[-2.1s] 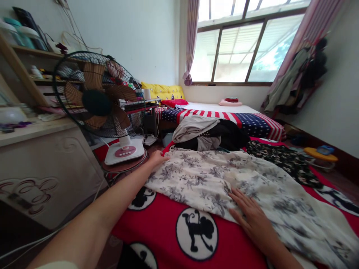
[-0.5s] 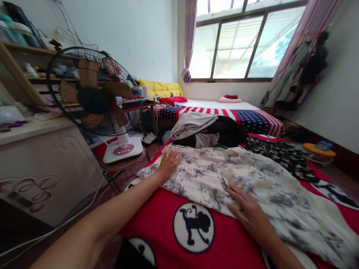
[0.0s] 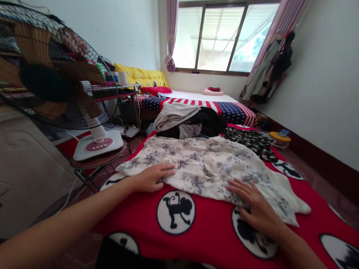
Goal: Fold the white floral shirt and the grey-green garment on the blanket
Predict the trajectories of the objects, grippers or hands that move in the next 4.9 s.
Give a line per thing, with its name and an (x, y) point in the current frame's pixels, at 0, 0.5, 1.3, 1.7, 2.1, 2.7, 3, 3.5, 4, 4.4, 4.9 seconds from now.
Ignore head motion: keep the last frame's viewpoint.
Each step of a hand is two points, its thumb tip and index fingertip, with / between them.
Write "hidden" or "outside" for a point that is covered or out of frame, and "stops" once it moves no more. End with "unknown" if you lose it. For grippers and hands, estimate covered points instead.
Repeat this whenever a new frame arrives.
white floral shirt: (206, 167) (205, 168) (206, 173) (207, 173) (210, 173) (201, 179) (203, 176) (207, 180) (203, 176) (208, 175) (205, 167)
left hand: (162, 183)/(176, 173) (154, 179)/(178, 179) (193, 176)/(196, 165) (184, 169)/(186, 158) (191, 160)/(192, 160) (190, 160)/(194, 159) (190, 160)/(194, 159) (190, 160)/(195, 159) (162, 141)/(156, 140) (166, 134)/(161, 136) (169, 109)/(164, 110)
right hand: (240, 204)/(225, 186) (291, 218)/(260, 195) (226, 180)/(224, 169) (226, 180)/(224, 169) (226, 180)/(225, 170) (219, 144)/(225, 136) (229, 131)/(230, 135) (256, 170)/(258, 167) (228, 173)/(233, 165) (234, 172)/(232, 172) (246, 139)/(245, 139)

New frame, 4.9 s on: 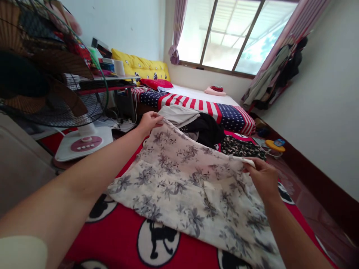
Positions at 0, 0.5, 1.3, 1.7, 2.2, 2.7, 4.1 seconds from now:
white floral shirt: (196, 187) (193, 195) (187, 203) (184, 196) (185, 198) (192, 199) (200, 193)
left hand: (165, 117)/(160, 116) (138, 161)/(140, 157) (207, 203)/(213, 185) (204, 201)/(217, 195) (203, 201)/(213, 202) (205, 188)/(208, 181) (177, 169)/(179, 158)
right hand: (243, 162)/(243, 159) (230, 224)/(223, 213) (253, 188)/(252, 185) (258, 184)/(263, 187) (255, 187)/(257, 183) (229, 214)/(226, 213) (230, 190)/(233, 176)

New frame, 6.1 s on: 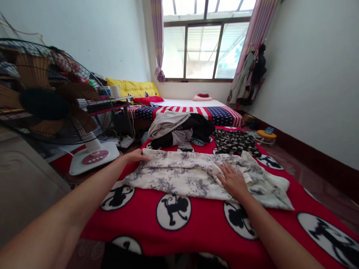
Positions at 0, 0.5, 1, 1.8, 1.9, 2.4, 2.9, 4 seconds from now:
white floral shirt: (202, 176) (207, 177) (215, 175) (222, 176) (223, 176) (238, 177) stops
right hand: (218, 174)/(218, 165) (190, 161)/(191, 154) (171, 160)/(173, 159) (171, 160)/(173, 155) (176, 158)/(177, 155) (261, 163)/(262, 161) (274, 174)/(285, 166) (263, 174)/(261, 173)

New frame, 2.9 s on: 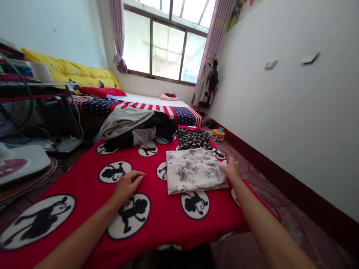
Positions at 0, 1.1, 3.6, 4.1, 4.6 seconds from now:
white floral shirt: (195, 170) (198, 171) (206, 109) (196, 135) (196, 135)
left hand: (144, 176)/(145, 176) (189, 193)/(191, 183) unknown
right hand: (218, 162)/(225, 155) (212, 164)/(211, 163) (208, 109)/(209, 110) (192, 155)/(191, 155) (184, 159)/(183, 161)

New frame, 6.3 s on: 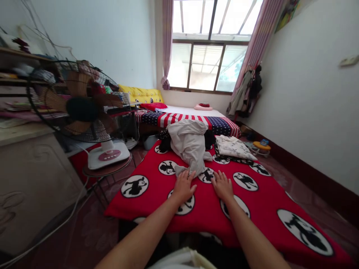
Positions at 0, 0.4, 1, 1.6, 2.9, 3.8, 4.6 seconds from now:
grey-green garment: (189, 143) (189, 144) (189, 144) (189, 144) (185, 150) (180, 166) (196, 171)
left hand: (195, 185)/(195, 171) (196, 184)/(195, 171) (196, 184)/(195, 171) (195, 183)/(195, 170) (204, 187)/(205, 182) (159, 165)/(158, 162) (169, 163)/(171, 160)
right hand: (213, 178)/(214, 171) (212, 177)/(214, 171) (212, 177)/(215, 171) (212, 177)/(214, 171) (196, 154)/(199, 152) (195, 185)/(198, 171) (229, 182)/(220, 175)

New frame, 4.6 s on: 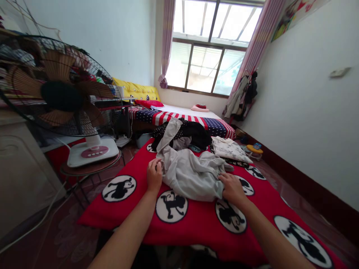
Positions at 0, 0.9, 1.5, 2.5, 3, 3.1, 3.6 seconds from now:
grey-green garment: (191, 173) (202, 175) (199, 185) (222, 192) stops
left hand: (161, 162)/(164, 159) (178, 173)/(180, 178) (188, 191)/(192, 181) (182, 181)/(182, 171) (181, 181)/(182, 172) (180, 180)/(182, 172) (179, 178)/(182, 171)
right hand: (225, 185)/(216, 177) (186, 172)/(184, 168) (193, 169)/(195, 158) (258, 198)/(261, 196) (257, 197)/(259, 194) (257, 197)/(259, 195) (260, 195)/(270, 195)

